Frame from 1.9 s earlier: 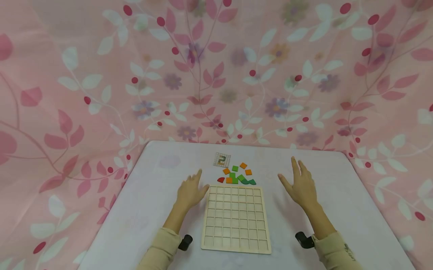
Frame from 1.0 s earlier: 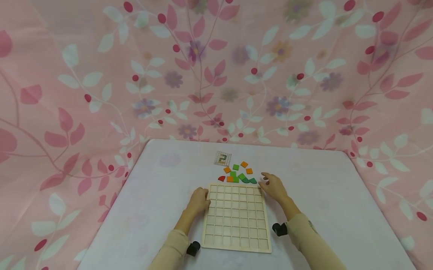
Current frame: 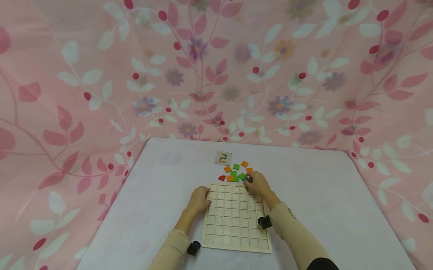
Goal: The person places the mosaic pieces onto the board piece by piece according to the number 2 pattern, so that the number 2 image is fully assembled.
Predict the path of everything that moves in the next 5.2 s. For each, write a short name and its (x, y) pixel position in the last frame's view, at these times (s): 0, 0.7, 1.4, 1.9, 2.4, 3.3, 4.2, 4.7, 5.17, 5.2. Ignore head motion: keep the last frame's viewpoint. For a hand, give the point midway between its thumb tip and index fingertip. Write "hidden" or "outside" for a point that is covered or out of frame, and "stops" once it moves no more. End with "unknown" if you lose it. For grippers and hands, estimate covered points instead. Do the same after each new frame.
dark green quarter-circle tile: (248, 179) (245, 178) (248, 177) (245, 175) (245, 175) (247, 175) (251, 176) (251, 190) (246, 196) (246, 196)
right hand: (244, 180) (241, 180) (243, 179) (242, 177) (243, 176) (244, 177) (248, 178) (247, 191) (243, 197) (243, 197)

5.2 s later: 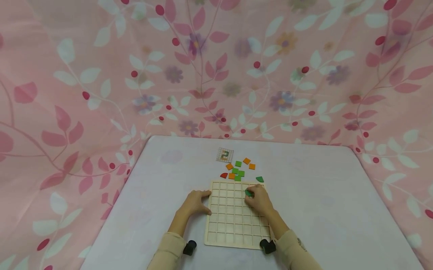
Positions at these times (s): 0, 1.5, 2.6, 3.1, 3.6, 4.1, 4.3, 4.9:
right hand: (245, 194) (244, 195) (261, 194) (265, 185) (254, 174) (237, 172) (233, 175) (239, 173)

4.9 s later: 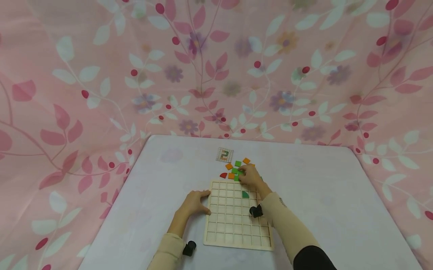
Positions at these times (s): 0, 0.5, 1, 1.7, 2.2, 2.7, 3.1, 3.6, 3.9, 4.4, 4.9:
light green square tile: (241, 173) (239, 172) (241, 171) (238, 181) (239, 191) stops
right hand: (239, 173) (238, 173) (242, 171) (237, 181) (236, 192) (233, 194) (234, 195) (238, 194) (241, 195) (243, 196) (247, 195)

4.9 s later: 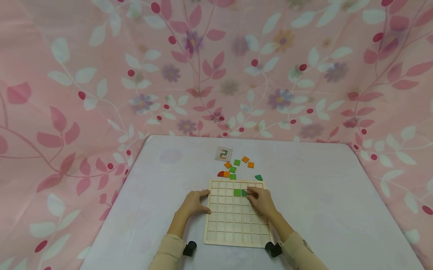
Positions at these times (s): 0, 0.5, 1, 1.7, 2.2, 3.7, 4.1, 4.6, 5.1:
right hand: (246, 193) (249, 193) (252, 195) (258, 195) (256, 199) (253, 176) (252, 174) (240, 171) (246, 163)

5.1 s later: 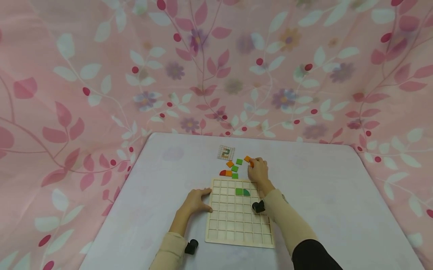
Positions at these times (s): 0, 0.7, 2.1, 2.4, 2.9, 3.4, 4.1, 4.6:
orange square tile: (252, 164) (253, 166) (229, 191) stops
right hand: (249, 163) (251, 167) (226, 193) (225, 193) (228, 193) (229, 192) (233, 193) (244, 188)

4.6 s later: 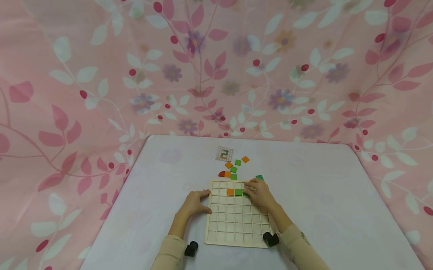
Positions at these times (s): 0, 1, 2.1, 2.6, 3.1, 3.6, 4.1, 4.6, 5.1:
light green square tile: (238, 163) (238, 163) (246, 166) (248, 180) (244, 196) (244, 201) stops
right hand: (243, 189) (241, 163) (244, 168) (245, 181) (241, 195) (240, 201) (241, 201) (243, 202) (246, 204)

